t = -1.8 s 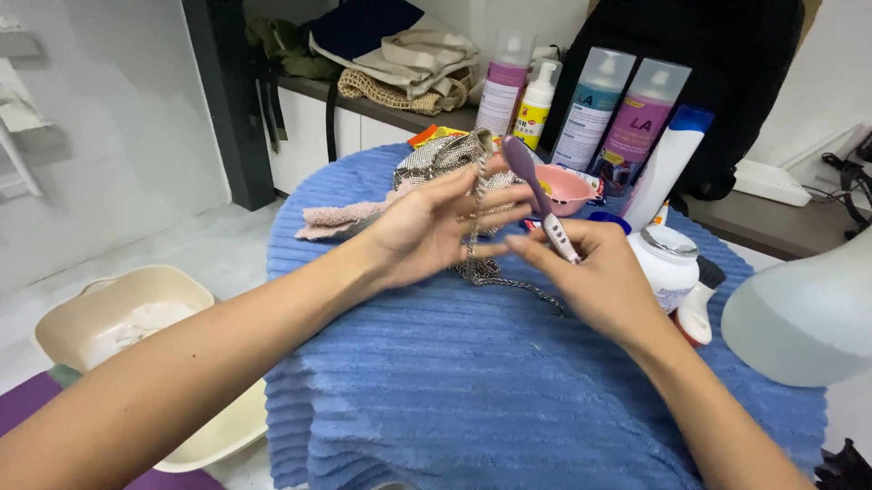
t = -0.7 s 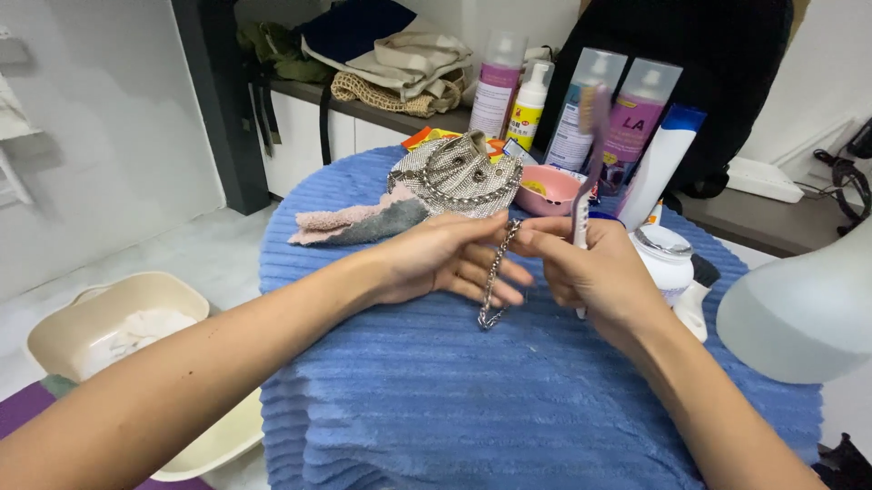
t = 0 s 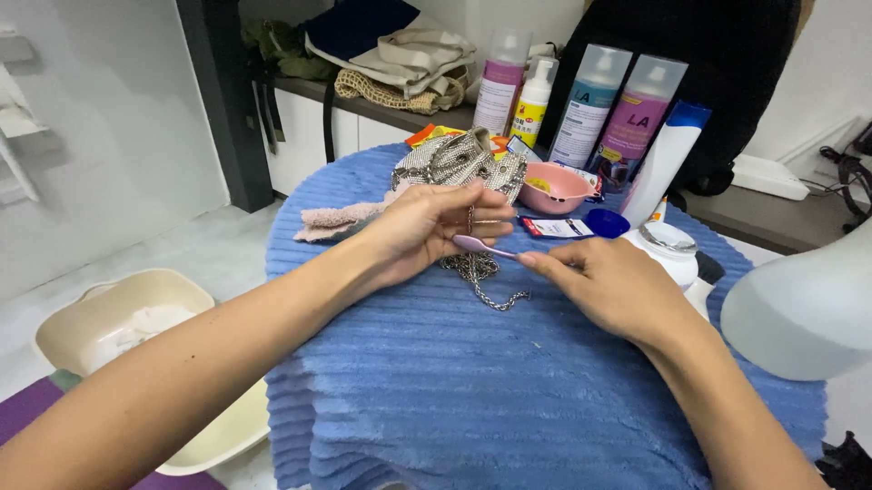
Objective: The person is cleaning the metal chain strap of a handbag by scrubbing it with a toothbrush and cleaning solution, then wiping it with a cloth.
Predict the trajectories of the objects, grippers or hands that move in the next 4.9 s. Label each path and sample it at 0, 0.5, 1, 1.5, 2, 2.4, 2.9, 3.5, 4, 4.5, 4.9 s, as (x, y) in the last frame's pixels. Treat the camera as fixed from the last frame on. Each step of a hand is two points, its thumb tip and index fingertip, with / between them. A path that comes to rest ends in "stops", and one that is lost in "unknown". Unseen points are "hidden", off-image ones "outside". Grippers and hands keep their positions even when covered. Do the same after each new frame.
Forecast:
purple and white toothbrush: (518, 257) (510, 283) (509, 248) (513, 253) (528, 227) (576, 201) (555, 197) (539, 246) (540, 242) stops
metal chain strap: (476, 264) (463, 246) (473, 259) (471, 262) (485, 256) (513, 255) (491, 257) (476, 264) (466, 255) stops
left hand: (484, 180)/(509, 197) (460, 165)/(494, 185) (473, 167)/(502, 186) (484, 184)/(507, 186) (497, 183)/(535, 202) (509, 203)/(541, 242) (505, 195)/(531, 231) (482, 182)/(503, 203) (463, 170)/(486, 189) (473, 169)/(495, 188) (479, 174)/(500, 180)
right hand: (521, 252)/(555, 303) (522, 281)/(541, 316) (509, 253)/(549, 302) (518, 249)/(557, 293) (485, 249)/(497, 260) (521, 219)/(510, 227) (546, 201)/(535, 247) (528, 249)/(561, 297) (520, 244)/(560, 296) (523, 236)/(557, 285) (520, 239)/(560, 285)

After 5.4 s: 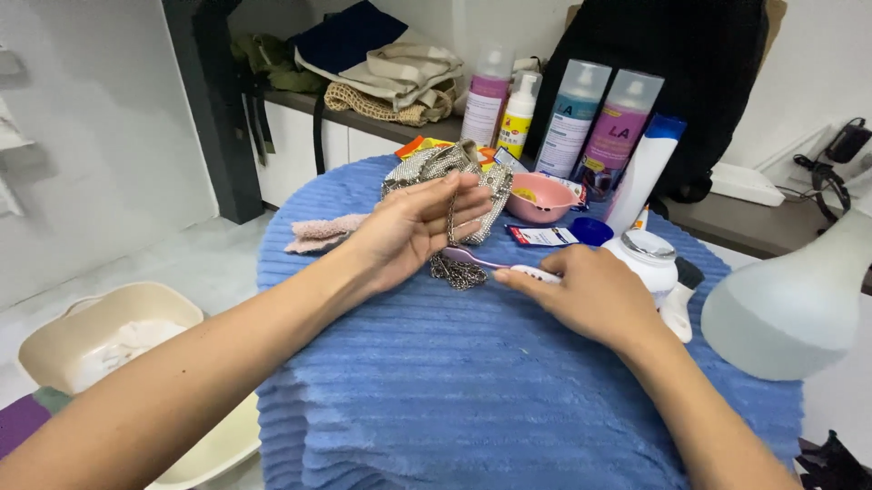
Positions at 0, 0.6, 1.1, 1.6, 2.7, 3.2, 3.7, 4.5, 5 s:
purple and white toothbrush: (520, 271) (545, 234) (549, 212) (510, 268) (505, 278) (577, 206) (712, 178) (708, 342) (708, 342)
metal chain strap: (455, 261) (503, 268) (477, 273) (457, 266) (461, 267) (460, 262) (455, 264) (469, 277) (465, 289)
left hand: (459, 175)/(480, 176) (499, 210)/(524, 216) (501, 229)/(515, 253) (457, 187)/(482, 204) (473, 195)/(489, 193) (467, 183)/(488, 192) (476, 206)/(492, 217) (491, 260)/(493, 267) (497, 281)/(497, 248)
right hand: (504, 274)/(547, 309) (493, 244)/(491, 250) (524, 208)/(531, 270) (495, 265)/(538, 313) (489, 278)/(536, 308) (571, 208)/(561, 233) (725, 200)/(720, 174) (489, 225)/(488, 201) (483, 266)/(477, 241)

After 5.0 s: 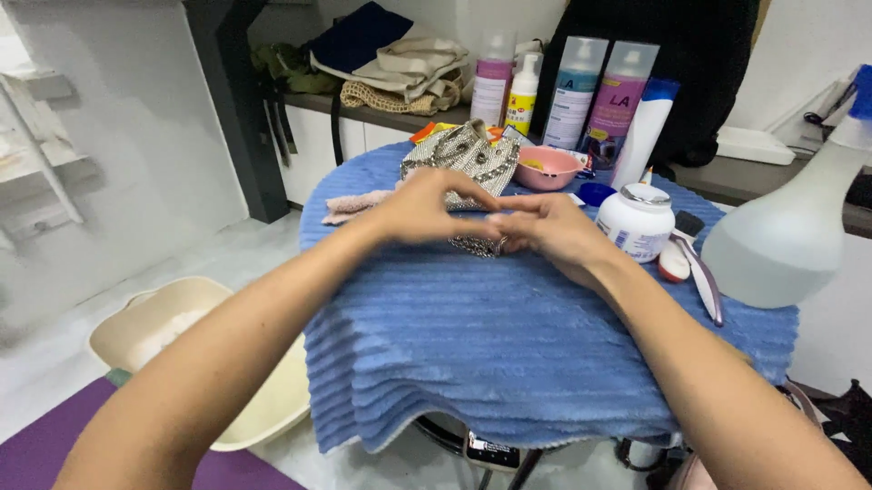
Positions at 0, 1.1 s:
pink and grey cloth: (357, 206) (540, 197)
left hand: (505, 231)/(504, 205) (563, 201)/(558, 203)
right hand: (493, 223)/(487, 204) (538, 165)/(514, 188)

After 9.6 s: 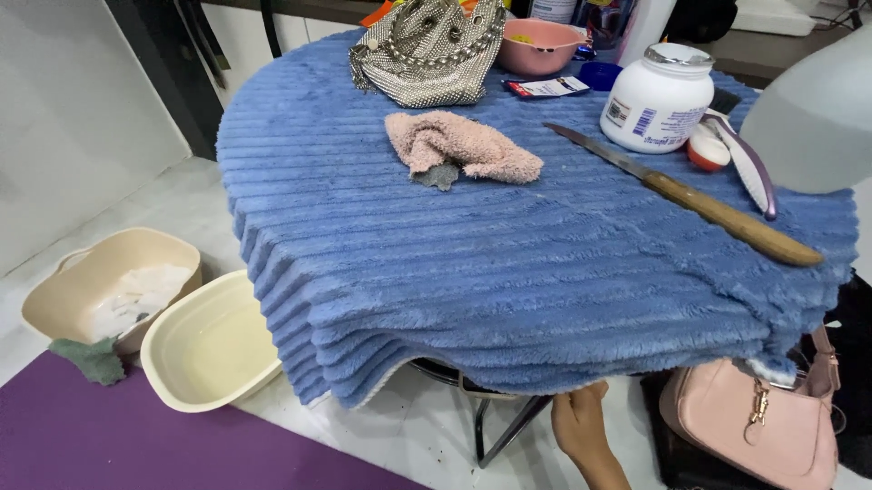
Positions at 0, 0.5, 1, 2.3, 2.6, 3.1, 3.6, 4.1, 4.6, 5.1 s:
right hand: (563, 376)/(570, 406) (571, 373)/(581, 409) (533, 390)/(533, 383) (514, 397)/(532, 355) (503, 391)/(523, 345) (518, 396)/(531, 393) (513, 397)/(533, 358) (511, 389)/(534, 345) (511, 388)/(528, 351) (514, 400)/(528, 373)

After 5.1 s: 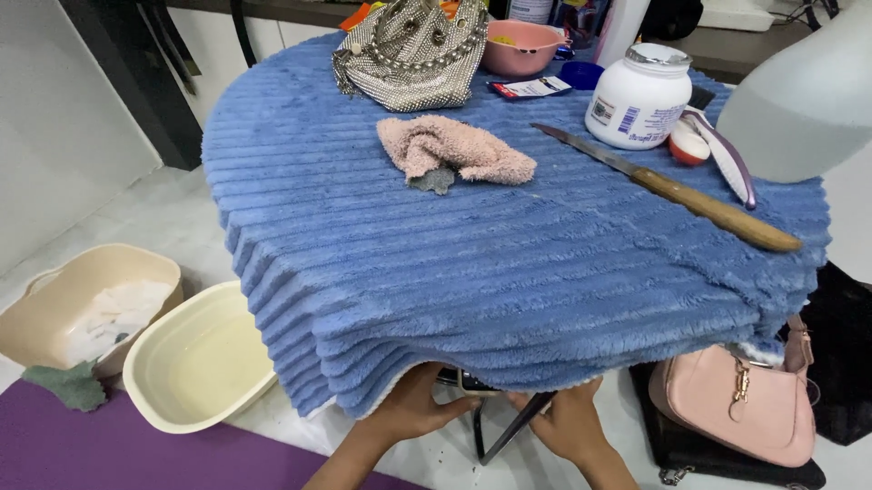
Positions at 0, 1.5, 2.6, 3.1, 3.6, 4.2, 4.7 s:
right hand: (513, 396)/(524, 368) (506, 397)/(510, 371) (505, 394)/(516, 357) (505, 401)/(516, 376) (506, 399)/(523, 360) (498, 404)/(505, 367) (494, 401)/(502, 357)

